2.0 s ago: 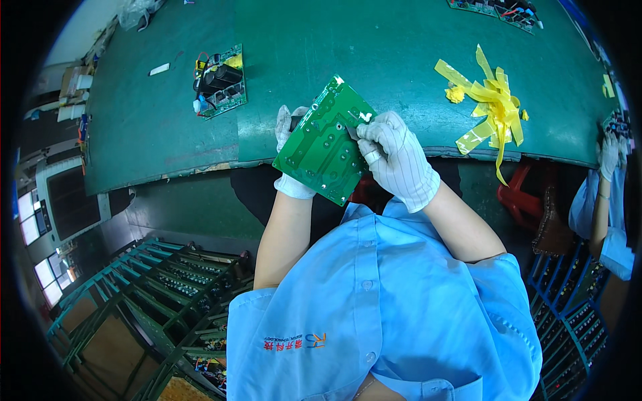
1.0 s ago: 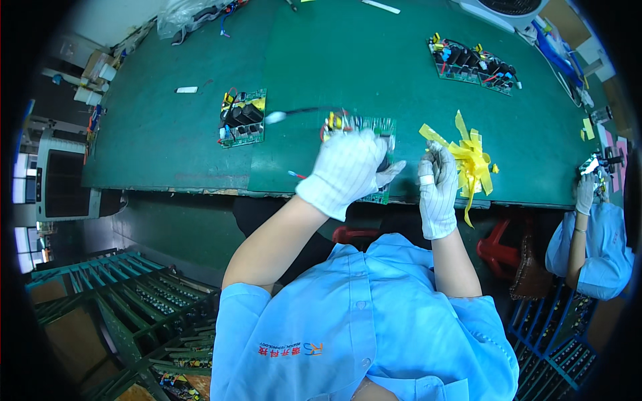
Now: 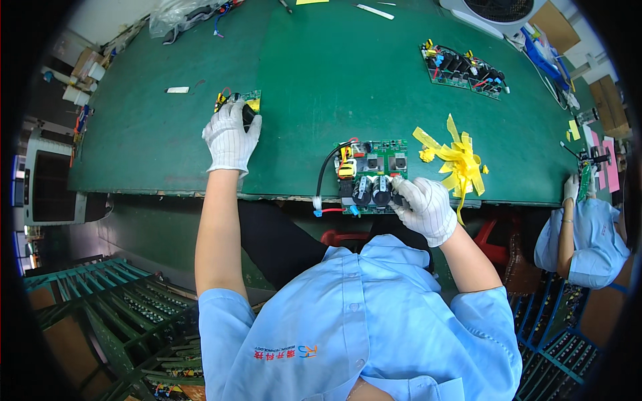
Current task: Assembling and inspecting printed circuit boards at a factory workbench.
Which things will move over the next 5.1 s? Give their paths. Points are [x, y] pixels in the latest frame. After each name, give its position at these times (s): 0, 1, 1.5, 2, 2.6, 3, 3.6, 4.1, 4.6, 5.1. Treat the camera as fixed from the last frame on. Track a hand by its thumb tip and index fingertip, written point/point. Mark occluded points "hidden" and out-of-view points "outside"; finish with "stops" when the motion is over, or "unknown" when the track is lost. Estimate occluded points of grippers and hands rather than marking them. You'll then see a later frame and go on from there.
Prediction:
green circuit board with capacitors and wires: [372, 176] [361, 181] [352, 165] [350, 168] [349, 168] [350, 166] [353, 165] [355, 166] [344, 168] [342, 169]
left hand: [256, 118]/[240, 102] [367, 172]/[366, 167] [344, 145]/[346, 137] [343, 148]/[346, 142] [343, 147]/[346, 143] [340, 145]/[345, 141] [342, 146]/[345, 142] [343, 144]/[344, 140] [223, 115]/[217, 113] [230, 126]/[223, 127]
right hand: [394, 202]/[392, 179] [421, 181]/[420, 166] [382, 173]/[373, 166] [381, 176]/[368, 173] [375, 175]/[368, 171] [372, 176]/[363, 172] [421, 151]/[397, 139] [442, 168]/[430, 154] [373, 200]/[378, 182] [344, 199]/[357, 182]

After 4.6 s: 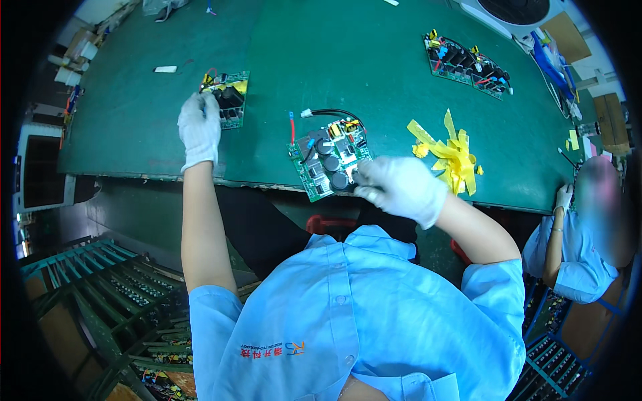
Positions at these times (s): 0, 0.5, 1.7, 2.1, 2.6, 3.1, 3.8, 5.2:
green circuit board with capacitors and wires: [332, 158] [330, 159] [526, 148] [518, 152] [518, 152] [518, 152] [518, 152] hidden
green circuit board with capacitors and wires: [224, 99] [226, 102] [230, 100] [302, 152] [316, 166] stops
strip of yellow masking tape: [240, 87] [242, 89] [244, 85] [323, 145] [337, 162] stops
left hand: [210, 97]/[204, 94] [218, 108]/[210, 108] [251, 91]/[234, 91] [327, 170]/[310, 152] [338, 122]/[333, 116] [339, 128]/[333, 123] [338, 126]/[330, 127] [340, 119]/[332, 127]
right hand: [360, 194]/[366, 176] [330, 190]/[345, 173] [523, 149]/[526, 150] [425, 164]/[431, 149] [352, 192]/[350, 179] [353, 191]/[351, 179] [353, 189]/[349, 165] [353, 189]/[343, 164]

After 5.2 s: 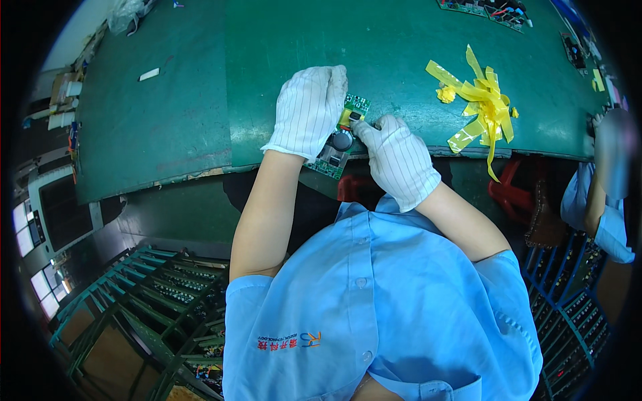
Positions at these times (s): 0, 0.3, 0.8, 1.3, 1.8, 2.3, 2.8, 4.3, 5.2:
strip of yellow masking tape: [350, 118] [351, 121] [349, 119] [348, 117] [347, 119] [346, 119] [345, 118] [345, 116] [337, 113]
left hand: [342, 74]/[336, 84] [343, 75]/[337, 81] [345, 76]/[335, 83] [344, 76]/[334, 84] [343, 77]/[334, 84] [337, 75]/[337, 77] [339, 73]/[333, 84] [338, 67]/[331, 84] [314, 66]/[336, 64]
right hand: [376, 149]/[359, 123] [395, 156]/[377, 121] [380, 153]/[355, 121] [380, 150]/[355, 122] [378, 148]/[357, 121] [379, 145]/[360, 125] [381, 142]/[358, 124] [380, 138]/[357, 123] [364, 131]/[355, 115]

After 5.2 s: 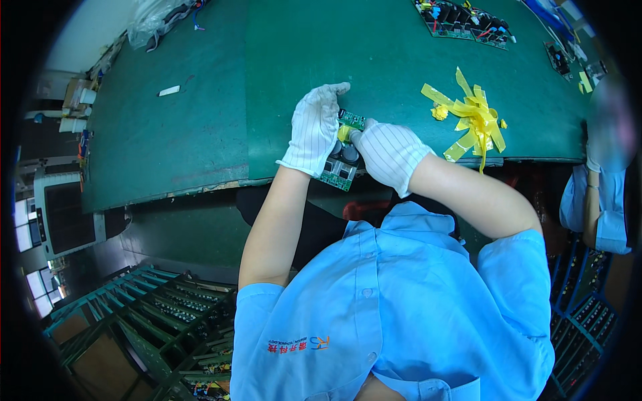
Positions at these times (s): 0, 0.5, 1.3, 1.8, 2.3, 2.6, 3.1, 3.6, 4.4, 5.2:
green circuit board with capacitors and wires: [338, 147] [335, 146] [334, 146] [335, 140] [326, 144] [317, 142] [331, 152] stops
small metal blade: hidden hidden hidden hidden hidden hidden [348, 148] [348, 145] hidden [335, 127]
strip of yellow masking tape: [345, 132] [339, 131] [423, 85] [481, 108] [481, 106] hidden hidden hidden hidden hidden
left hand: [327, 88]/[345, 89] [323, 98]/[336, 86] [289, 93]/[313, 81] [353, 167]/[352, 141] [344, 161]/[339, 142] [266, 127]/[301, 113] [278, 128]/[329, 108] [285, 125]/[327, 119] [282, 128]/[327, 117] [288, 123]/[328, 111]
right hand: [369, 148]/[361, 134] [365, 148]/[370, 143] [466, 119]/[449, 101] [497, 149]/[490, 128] [496, 167]/[496, 141] [465, 151]/[466, 130] [353, 156]/[354, 148] [356, 156]/[352, 144] [360, 153]/[346, 130] [343, 129]/[334, 109]

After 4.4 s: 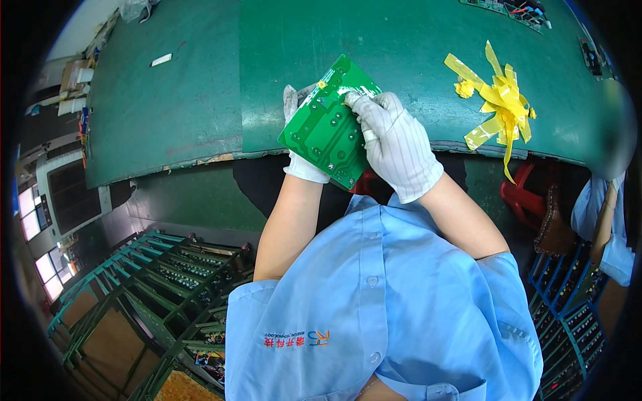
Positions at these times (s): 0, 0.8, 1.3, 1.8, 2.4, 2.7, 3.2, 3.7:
green circuit board with capacitors and wires: [335, 122] [335, 123] [333, 124] [344, 124] [339, 125] [309, 96] [349, 121] [344, 120]
small metal blade: hidden [339, 97] [335, 96] [395, 97] [458, 104] [482, 109] hidden hidden
left hand: [278, 95]/[332, 83] [285, 89]/[333, 77] [284, 91]/[331, 77] [290, 88]/[341, 76] [285, 97]/[326, 89] [236, 83]/[279, 72] [277, 114]/[274, 87] [266, 107]/[268, 105]
right hand: [368, 128]/[352, 99] [348, 100]/[338, 75] [343, 100]/[334, 78] [366, 87]/[346, 67] [474, 110]/[471, 92] [486, 116]/[490, 91] [395, 140]/[403, 100] [362, 136]/[367, 125]

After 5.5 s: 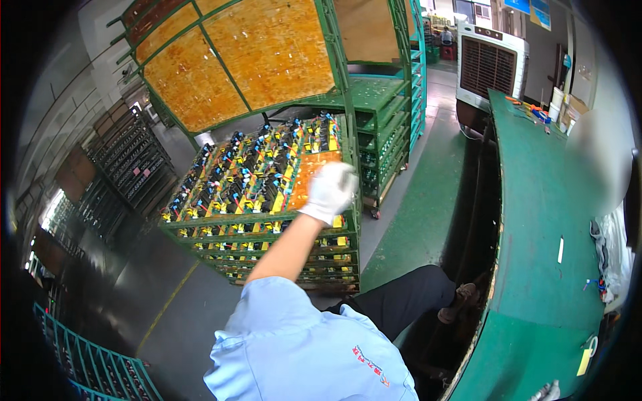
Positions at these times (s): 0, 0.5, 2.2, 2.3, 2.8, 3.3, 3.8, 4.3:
long circuit board panel with yellow tape: [273, 187] [273, 180] [285, 194] [279, 196] [312, 201] [315, 201] [314, 204] [333, 187]
long circuit board panel with yellow tape: [237, 188] [237, 188] [237, 188] [237, 188] [237, 188] [237, 188] [279, 189] [292, 180]
left hand: [353, 179]/[349, 170] [279, 178]/[266, 177] [283, 187]/[274, 190] [276, 190]/[269, 192] [319, 198]/[310, 195] [289, 185]/[289, 180] [310, 171]/[292, 176] [314, 158]/[300, 161]
right hand: [541, 389]/[557, 376] [486, 366]/[492, 359] [477, 365]/[479, 361] [476, 361]/[479, 356] [404, 258]/[410, 246] [318, 189]/[326, 185] [325, 186]/[331, 182] [340, 169]/[344, 169]

